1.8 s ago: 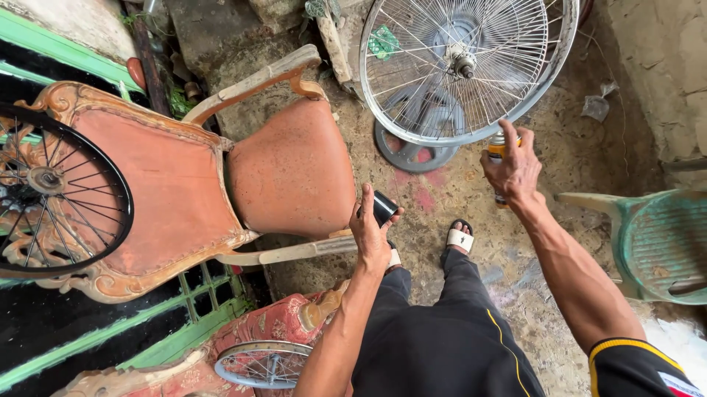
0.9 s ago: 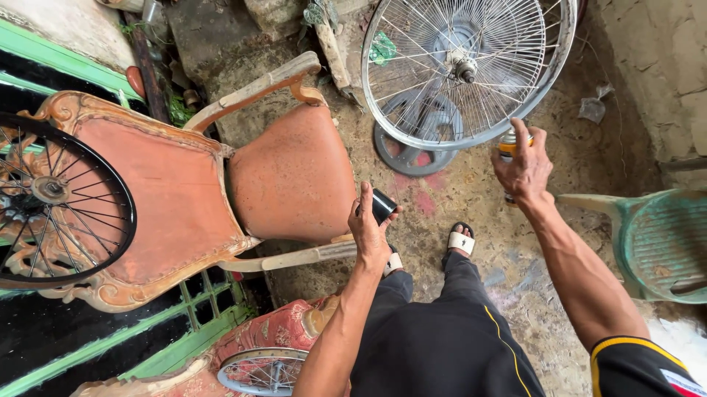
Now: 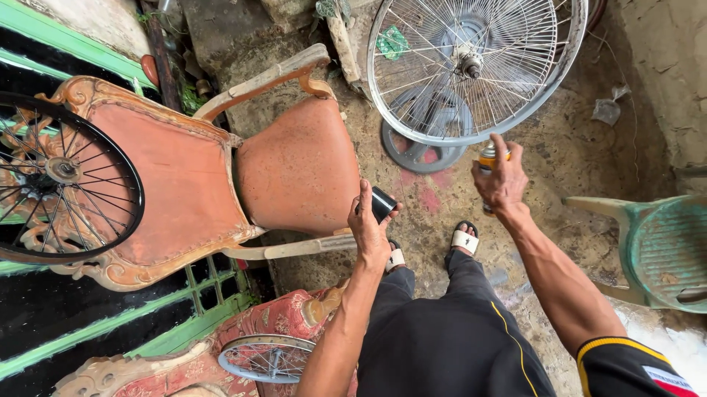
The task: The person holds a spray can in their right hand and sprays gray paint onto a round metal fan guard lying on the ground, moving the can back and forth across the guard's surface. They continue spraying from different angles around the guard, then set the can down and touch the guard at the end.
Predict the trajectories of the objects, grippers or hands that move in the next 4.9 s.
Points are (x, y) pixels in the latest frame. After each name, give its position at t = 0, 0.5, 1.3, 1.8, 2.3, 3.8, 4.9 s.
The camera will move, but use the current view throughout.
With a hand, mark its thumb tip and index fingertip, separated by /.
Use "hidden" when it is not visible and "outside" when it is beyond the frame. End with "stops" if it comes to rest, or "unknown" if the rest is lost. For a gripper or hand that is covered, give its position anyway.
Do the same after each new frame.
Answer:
orange and white spray can: (490, 174) (447, 184) (642, 188) outside outside (554, 257) (441, 199)
black spray can cap: (380, 204) (385, 206) (435, 215) (441, 223) (450, 219) (472, 232) (385, 227)
left hand: (363, 183)/(377, 193) (368, 186)/(382, 190) (420, 195)/(429, 199) (426, 202)/(436, 210) (436, 197)/(449, 205) (452, 206)/(477, 213) (367, 213)/(379, 214)
right hand: (476, 161)/(492, 129) (433, 181)/(442, 149) (623, 158)/outside outside outside (533, 242)/(601, 196) (431, 178)/(465, 151)

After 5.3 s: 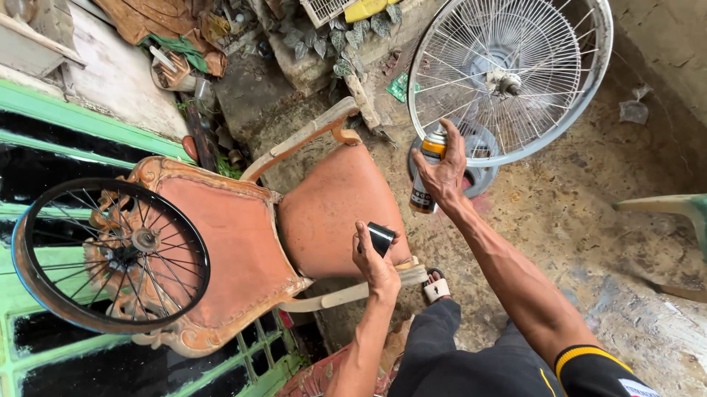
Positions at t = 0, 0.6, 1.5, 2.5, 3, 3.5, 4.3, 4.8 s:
orange and white spray can: (428, 173) (479, 208) (506, 197) (503, 194) (446, 195) (495, 198) (568, 234) (672, 218)
black spray can cap: (379, 239) (375, 235) (390, 227) (400, 224) (394, 220) (398, 220) (413, 228) (463, 232)
left hand: (359, 225)/(374, 228) (355, 220)/(372, 224) (372, 211)/(386, 217) (384, 207)/(396, 212) (377, 204)/(390, 209) (383, 204)/(394, 209) (394, 216)/(406, 216) (443, 222)/(453, 224)
right hand: (414, 147)/(442, 112) (467, 186)/(495, 157) (494, 182)/(519, 150) (489, 182)/(510, 148) (431, 186)/(444, 149) (481, 182)/(507, 149) (557, 213)/(571, 169) (659, 201)/(662, 141)

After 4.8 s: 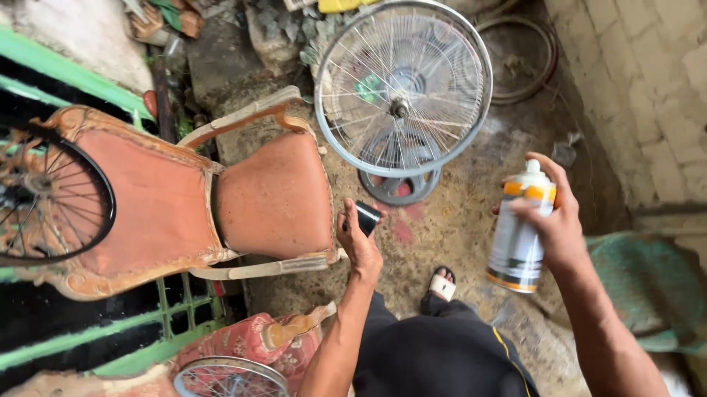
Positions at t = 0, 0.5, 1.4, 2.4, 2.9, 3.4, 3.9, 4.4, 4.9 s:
orange and white spray can: (521, 229) (541, 169) (516, 142) (503, 162) (515, 137) (520, 133) (509, 157) (504, 157) (506, 204)
black spray can cap: (365, 217) (367, 218) (382, 238) (383, 237) (382, 239) (385, 238) (379, 240) (380, 242) (388, 235)
left hand: (346, 204)/(359, 209) (349, 203)/(363, 211) (364, 227)/(375, 229) (366, 226)/(374, 229) (366, 228)/(374, 231) (368, 225)/(377, 229) (363, 229)/(370, 231) (365, 232)/(372, 234) (371, 224)/(380, 229)
right hand: (513, 212)/(529, 161) (523, 169)/(538, 126) (514, 145)/(489, 122) (499, 163)/(479, 143) (512, 125)/(488, 109) (514, 139)/(505, 107) (502, 154)/(495, 130) (504, 155)/(491, 129) (490, 194)/(495, 167)

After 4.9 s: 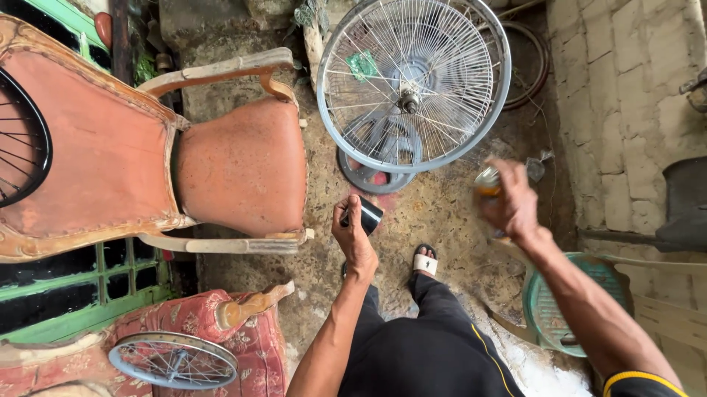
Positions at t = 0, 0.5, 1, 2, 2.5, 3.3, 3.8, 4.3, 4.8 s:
orange and white spray can: (492, 198) (463, 193) (483, 189) (510, 182) (486, 162) (480, 148) (435, 93) (420, 51) (395, 74)
black spray can cap: (367, 215) (356, 218) (354, 216) (356, 200) (348, 206) (331, 205) (312, 195) (292, 192) (282, 184)
left hand: (351, 200)/(359, 207) (341, 202)/(348, 206) (339, 202)/(345, 206) (340, 184)/(348, 190) (332, 190)/(339, 197) (314, 190)/(324, 194) (295, 179)/(307, 185) (273, 175)/(287, 181) (266, 166)/(277, 172)
right hand: (475, 186)/(488, 158) (450, 189)/(453, 160) (468, 176)/(487, 146) (485, 172)/(509, 122) (465, 157)/(493, 115) (459, 136)/(491, 94) (424, 69)/(467, 32) (415, 27)/outside (387, 50)/(419, 14)

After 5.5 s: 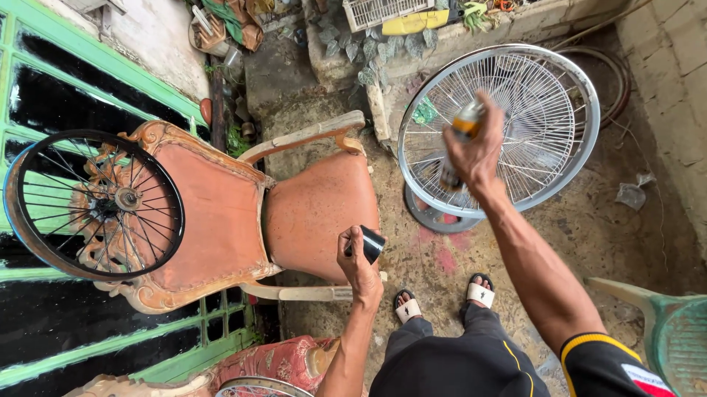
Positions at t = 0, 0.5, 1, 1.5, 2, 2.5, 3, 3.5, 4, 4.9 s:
orange and white spray can: (461, 143) (431, 187) (430, 159) (444, 150) (428, 202) (426, 183) (492, 133) (430, 157) (456, 128) (479, 194)
black spray can cap: (370, 244) (366, 249) (361, 257) (362, 256) (363, 256) (364, 256) (366, 253) (362, 254) (359, 259) (374, 250)
left hand: (354, 230)/(363, 234) (351, 235)/(358, 238) (346, 243)/(355, 246) (348, 242)/(355, 244) (348, 241)/(355, 245) (350, 242)/(356, 244) (353, 238)/(359, 241) (348, 240)/(355, 243) (343, 244)/(350, 246) (358, 234)/(364, 237)
right hand: (452, 122)/(480, 91) (417, 174)/(433, 139) (420, 143)/(435, 113) (435, 129)/(459, 102) (414, 196)/(418, 164) (413, 172)/(418, 138) (491, 107)/(536, 91) (421, 138)/(440, 111) (452, 107)/(485, 82) (466, 180)/(496, 153)

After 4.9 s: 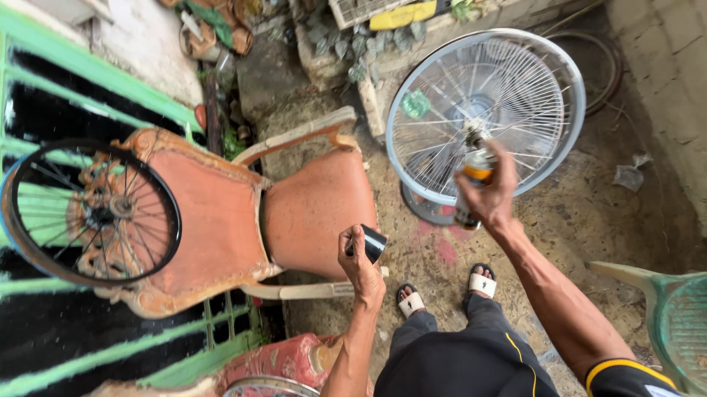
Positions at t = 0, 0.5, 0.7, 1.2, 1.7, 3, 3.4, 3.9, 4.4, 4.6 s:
orange and white spray can: (474, 182) (552, 111) (490, 103) (500, 104) (602, 98) (570, 106) (578, 128) (575, 172) (573, 107) (521, 96)
black spray can cap: (372, 244) (375, 237) (372, 236) (378, 236) (389, 235) (406, 227) (410, 227) (403, 230) (389, 233) (378, 237)
left hand: (356, 229)/(362, 231) (360, 220)/(367, 224) (357, 220)/(365, 224) (363, 220)/(372, 225) (375, 222)/(383, 225) (391, 210)/(399, 216) (397, 210)/(404, 218) (391, 214)/(398, 218) (374, 219)/(382, 223) (362, 223)/(372, 226)
right hand: (461, 169)/(488, 140) (563, 82)/(616, 69) (486, 69)/(520, 43) (489, 117)/(489, 82) (556, 104)/(540, 72) (556, 120)/(552, 79) (561, 139)/(560, 98) (562, 183)/(560, 146) (566, 81)/(618, 43) (505, 77)/(545, 36)

